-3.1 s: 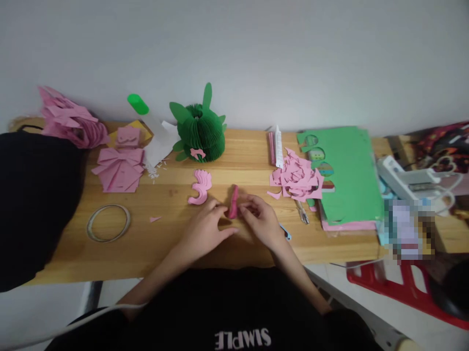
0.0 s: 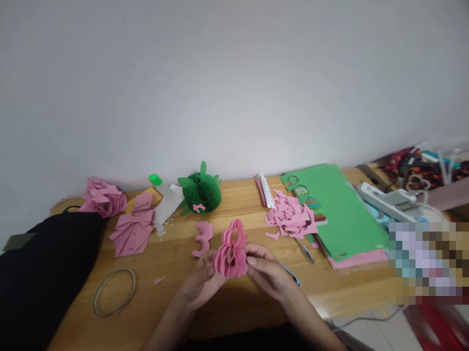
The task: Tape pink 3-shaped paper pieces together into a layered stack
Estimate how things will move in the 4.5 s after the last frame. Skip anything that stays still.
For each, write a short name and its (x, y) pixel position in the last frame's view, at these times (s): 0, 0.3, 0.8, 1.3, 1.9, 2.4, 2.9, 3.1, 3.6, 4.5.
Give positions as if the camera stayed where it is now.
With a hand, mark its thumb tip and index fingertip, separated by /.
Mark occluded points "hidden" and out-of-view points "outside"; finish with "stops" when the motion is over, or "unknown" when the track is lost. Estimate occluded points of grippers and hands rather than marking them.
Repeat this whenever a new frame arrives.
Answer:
layered stack of pink 3-shaped paper pieces: (232, 251) (231, 249) (234, 251) (242, 251) (239, 248) (239, 252) (239, 253) (239, 253) (241, 245) (241, 242)
left hand: (213, 267)/(225, 258) (214, 267)/(229, 255) (216, 271)/(224, 258) (225, 276)/(231, 266) (234, 267)/(233, 259) (221, 259)/(227, 258) (218, 261)/(228, 259) (219, 257)/(229, 258) (233, 257)/(232, 256) (232, 248)/(235, 246)
right hand: (247, 262)/(240, 255) (247, 262)/(240, 254) (249, 268)/(241, 259) (249, 268)/(243, 261) (250, 264)/(247, 259) (257, 262)/(252, 258) (257, 262)/(252, 256) (258, 263)/(252, 257) (251, 248)/(246, 248) (255, 249)/(249, 244)

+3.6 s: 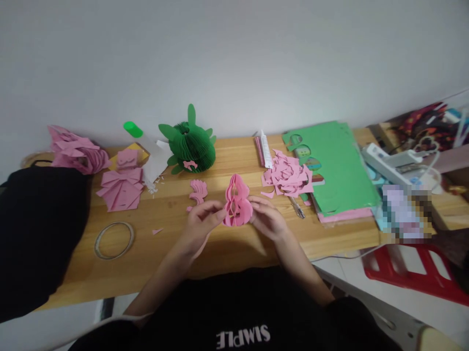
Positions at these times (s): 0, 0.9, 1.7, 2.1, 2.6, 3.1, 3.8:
layered stack of pink 3-shaped paper pieces: (237, 202) (237, 200) (237, 199) (237, 200) (238, 200) (228, 202) (232, 212)
left hand: (228, 212)/(227, 212) (227, 204)/(230, 203) (237, 211)/(231, 209) (239, 213)/(233, 209) (240, 213)/(232, 210) (233, 211)/(227, 215) (210, 221)/(211, 219)
right hand: (247, 205)/(241, 205) (250, 206)/(244, 201) (245, 211)/(241, 207) (245, 213)/(240, 207) (244, 213)/(240, 207) (234, 206)/(233, 215) (244, 220)/(243, 220)

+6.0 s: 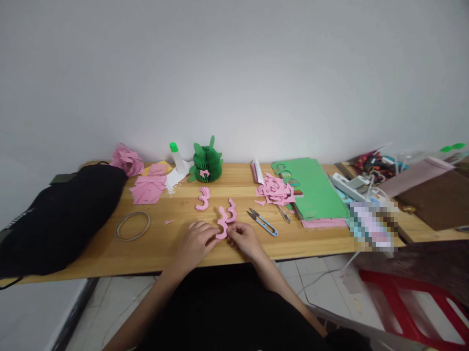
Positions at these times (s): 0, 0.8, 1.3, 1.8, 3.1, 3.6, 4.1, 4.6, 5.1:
layered stack of pink 3-shaped paper pieces: (232, 210) (232, 210) (232, 210) (232, 210) (232, 207) (233, 200) (233, 193) stops
single pink 3-shaped paper piece: (222, 223) (219, 220) (219, 216) (220, 213) (221, 205) (224, 194) stops
left hand: (217, 236)/(221, 235) (214, 233)/(216, 235) (215, 229)/(217, 230) (216, 227)/(218, 228) (217, 216)/(217, 222) (229, 195)/(230, 191) (232, 192)/(232, 185) (234, 192)/(235, 184) (236, 194)/(235, 190)
right hand: (224, 229)/(229, 236) (224, 230)/(228, 235) (224, 228)/(229, 236) (225, 229)/(230, 236) (230, 207)/(233, 205) (233, 196)/(232, 198) (238, 190)/(237, 188) (236, 193)/(233, 190) (237, 194)/(236, 191)

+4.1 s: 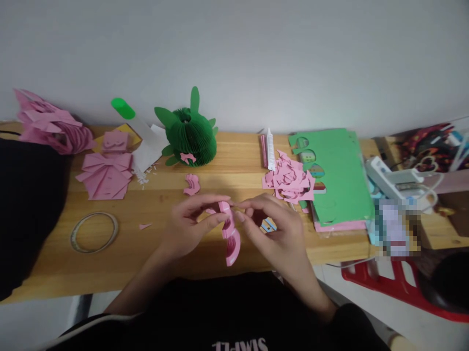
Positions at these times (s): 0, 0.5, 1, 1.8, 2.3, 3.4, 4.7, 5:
layered stack of pink 3-shaped paper pieces: (230, 232) (235, 239) (234, 242) (234, 243) (233, 242) (232, 244) (165, 253) (147, 253)
left hand: (228, 215)/(230, 201) (232, 224)/(233, 208) (234, 225)/(233, 212) (236, 226)/(234, 214) (236, 227)/(234, 213) (233, 229)/(237, 216) (172, 233)/(169, 221) (159, 232)/(154, 221)
right hand: (239, 214)/(237, 212) (235, 223)/(229, 220) (236, 225)/(235, 225) (237, 228)/(235, 222) (238, 229)/(237, 230) (234, 227)/(236, 227) (173, 230)/(170, 228) (152, 231)/(157, 240)

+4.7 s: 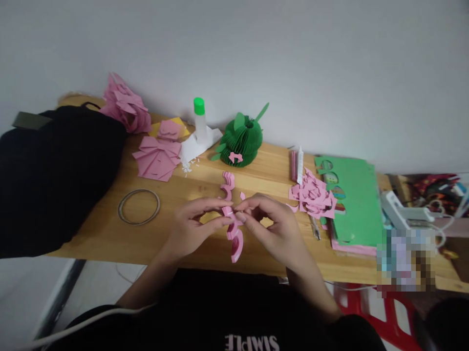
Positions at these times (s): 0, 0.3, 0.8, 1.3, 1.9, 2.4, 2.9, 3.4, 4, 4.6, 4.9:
layered stack of pink 3-shaped paper pieces: (234, 232) (221, 229) (211, 229) (232, 212) (278, 214) (285, 211) (283, 215) (280, 217) (282, 217) stops
left hand: (231, 218)/(234, 206) (221, 215)/(221, 204) (208, 213)/(209, 206) (226, 201)/(223, 191) (280, 228)/(271, 210) (283, 222)/(282, 218) (292, 229)/(282, 218) (291, 225)/(277, 226) (287, 224)/(283, 227) (284, 225)/(287, 223) (283, 226)/(287, 222)
right hand: (238, 215)/(236, 213) (221, 212)/(224, 220) (213, 165)/(206, 162) (235, 214)/(229, 208) (287, 215)/(286, 204) (292, 218)/(301, 211) (289, 223)/(292, 221) (291, 224)/(290, 222) (293, 225)/(295, 222) (294, 226)/(297, 223) (293, 229)/(298, 225)

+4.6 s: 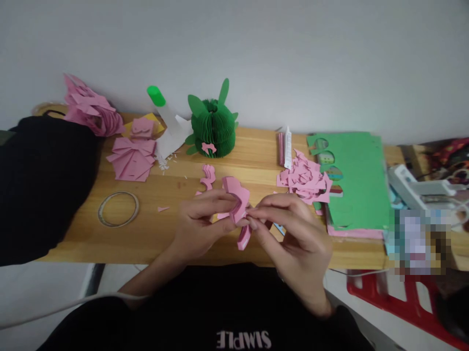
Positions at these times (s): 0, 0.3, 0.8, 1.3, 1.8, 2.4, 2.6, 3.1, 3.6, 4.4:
layered stack of pink 3-shaped paper pieces: (240, 209) (243, 209) (239, 210) (240, 210) (240, 211) (237, 213) (236, 212) (235, 213) (193, 202) (144, 184)
left hand: (247, 218)/(247, 215) (246, 218)/(247, 214) (248, 221)/(242, 218) (251, 221)/(241, 227) (248, 222)/(245, 220) (246, 224)/(241, 220) (247, 223)/(240, 221) (247, 225)/(238, 226) (196, 208)/(189, 200) (164, 188)/(163, 178)
right hand: (255, 218)/(248, 215) (254, 221)/(251, 217) (252, 220)/(251, 225) (250, 220)/(247, 216) (249, 220)/(248, 220) (247, 221)/(245, 222) (247, 221)/(246, 222) (241, 222)/(242, 223) (206, 187)/(207, 192) (186, 198)/(190, 200)

